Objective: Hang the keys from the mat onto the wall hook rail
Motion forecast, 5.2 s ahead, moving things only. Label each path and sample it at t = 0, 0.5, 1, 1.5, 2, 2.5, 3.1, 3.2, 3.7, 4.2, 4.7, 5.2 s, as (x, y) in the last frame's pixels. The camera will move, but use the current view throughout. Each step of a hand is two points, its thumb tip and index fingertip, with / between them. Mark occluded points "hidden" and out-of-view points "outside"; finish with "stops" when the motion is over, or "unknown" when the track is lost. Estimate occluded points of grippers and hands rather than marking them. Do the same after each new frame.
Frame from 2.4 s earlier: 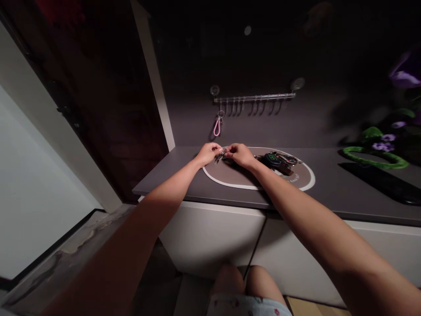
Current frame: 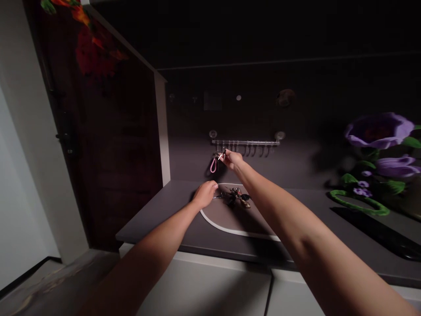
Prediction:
small bunch of metal keys: hidden hidden hidden hidden (223, 196) (225, 196) (226, 195) (226, 194) (224, 193) (226, 193) (227, 187) (229, 164)
left hand: (216, 186)/(218, 190) (215, 185)/(218, 190) (215, 185)/(217, 190) (217, 189)/(219, 191) (218, 194)/(219, 194) (222, 192)/(220, 194) (224, 191)/(223, 193) (224, 189)/(223, 191) (223, 185)/(223, 190) stops
right hand: (225, 151)/(226, 150) (223, 156)/(223, 153) (224, 158)/(225, 156) (227, 169)/(227, 166) (232, 194)/(228, 193) (232, 196)/(227, 194) (230, 194)/(228, 193) (230, 192)/(228, 192) (227, 189)/(227, 188) (228, 188)/(227, 188) (229, 181)/(229, 183) (231, 159)/(232, 160)

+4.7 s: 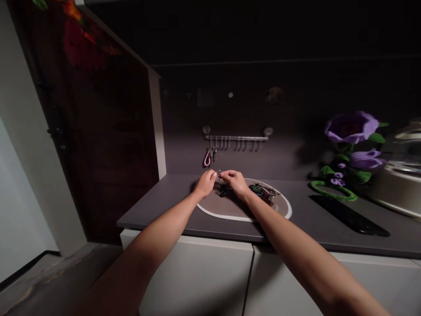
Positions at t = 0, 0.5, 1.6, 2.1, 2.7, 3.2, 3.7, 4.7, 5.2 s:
small bunch of metal keys: (218, 179) (221, 157) (219, 156) stops
left hand: (215, 173)/(216, 178) (216, 176)/(217, 181) (217, 177)/(217, 181) (217, 178)/(217, 182) (220, 184)/(220, 186) (226, 194)/(223, 193) (223, 194)/(224, 194) (223, 184)/(221, 182) (224, 184)/(223, 183)
right hand: (221, 173)/(221, 175) (223, 153)/(224, 154) (222, 149)/(222, 149) (222, 153)/(223, 151) (226, 167)/(226, 165) (229, 189)/(226, 188) (229, 188)/(226, 188) (225, 184)/(224, 184) (225, 183)/(226, 184)

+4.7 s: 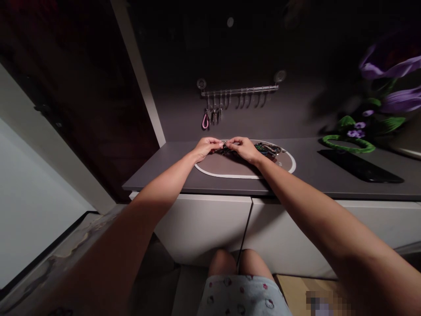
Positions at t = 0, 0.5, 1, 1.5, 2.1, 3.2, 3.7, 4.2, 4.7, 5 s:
black-headed keys on a ring: (224, 147) (226, 148) (225, 144) (228, 116) (226, 108) (226, 113) stops
left hand: (224, 145)/(223, 144) (225, 145)/(225, 144) (223, 138)/(223, 143) (221, 139)/(223, 145) (222, 139)/(224, 145) (222, 139)/(223, 146) (220, 142)/(222, 144) (224, 144)/(225, 144) (229, 148)/(229, 150) (228, 149)/(228, 151)
right hand: (226, 145)/(226, 146) (227, 143)/(227, 145) (228, 136)/(229, 138) (229, 110)/(232, 113) (230, 102)/(230, 101) (228, 109)/(228, 107) (231, 114)/(232, 111) (232, 132)/(231, 131) (237, 148)/(233, 147) (235, 147)/(231, 146)

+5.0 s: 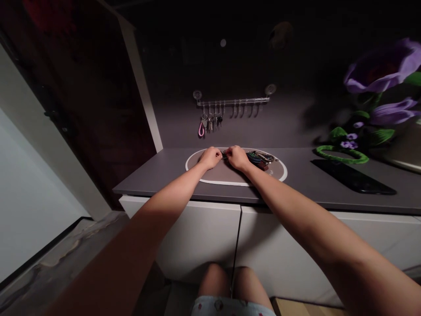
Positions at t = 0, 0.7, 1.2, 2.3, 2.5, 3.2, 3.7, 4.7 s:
dark keys on a ring: (224, 156) (222, 154) (220, 152) (225, 146) (226, 136) (226, 118) stops
left hand: (221, 156)/(222, 158) (220, 150)/(222, 153) (219, 146)/(218, 147) (219, 147)/(219, 149) (220, 149)/(221, 152) stops
right hand: (228, 154)/(225, 154) (225, 154)/(223, 152) (222, 149)/(221, 150) (226, 140)/(227, 142) (227, 129)/(229, 132) (229, 110)/(229, 109) (228, 113)/(227, 111) (228, 123)/(228, 120)

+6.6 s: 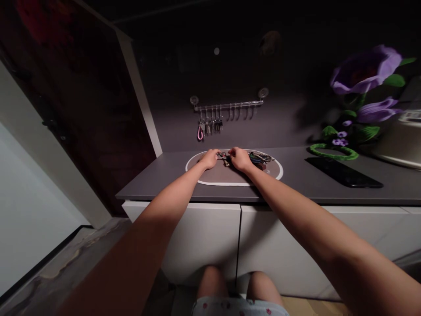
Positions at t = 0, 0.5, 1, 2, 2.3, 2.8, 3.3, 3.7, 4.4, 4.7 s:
keys with brown leather strap: (224, 159) (224, 159) (219, 158) (217, 151) (217, 152) (215, 152) (215, 151) (218, 149) (230, 143) (234, 133)
left hand: (217, 157)/(221, 154) (219, 158)/(219, 156) (213, 152)/(213, 153) (214, 145)/(216, 148) (214, 144)/(215, 145) (212, 143)/(212, 145) (213, 142)/(214, 143) (218, 140)/(216, 141) (217, 141)/(218, 146) (221, 146)/(222, 152)
right hand: (232, 155)/(228, 154) (232, 155)/(228, 154) (231, 155)/(228, 154) (223, 148)/(219, 146) (223, 147)/(218, 149) (221, 148)/(218, 147) (219, 149)/(218, 149) (221, 143)/(221, 145) (227, 132)/(230, 134) (234, 122)/(236, 123)

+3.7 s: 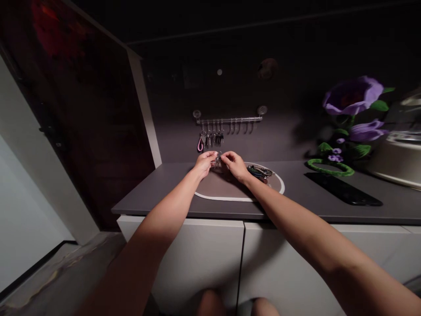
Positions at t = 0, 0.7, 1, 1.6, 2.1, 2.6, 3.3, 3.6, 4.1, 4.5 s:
keys with brown leather strap: (219, 162) (232, 157) (236, 147) (232, 139) (231, 142) (231, 143) stops
left hand: (219, 153)/(218, 154) (218, 154)/(219, 158) (222, 159)/(223, 164) (224, 161)/(224, 166) (223, 161)/(224, 166) (224, 162)/(224, 166) (232, 167)/(234, 167) (237, 170)/(236, 170) (235, 170)/(235, 171) (233, 164)/(234, 166)
right hand: (223, 157)/(223, 158) (229, 145)/(231, 147) (235, 136)/(237, 137) (235, 129)/(237, 128) (233, 133)/(235, 133) (232, 136)/(233, 136) (241, 150)/(242, 147) (243, 162)/(242, 160) (242, 167)/(240, 165) (242, 166)/(240, 165)

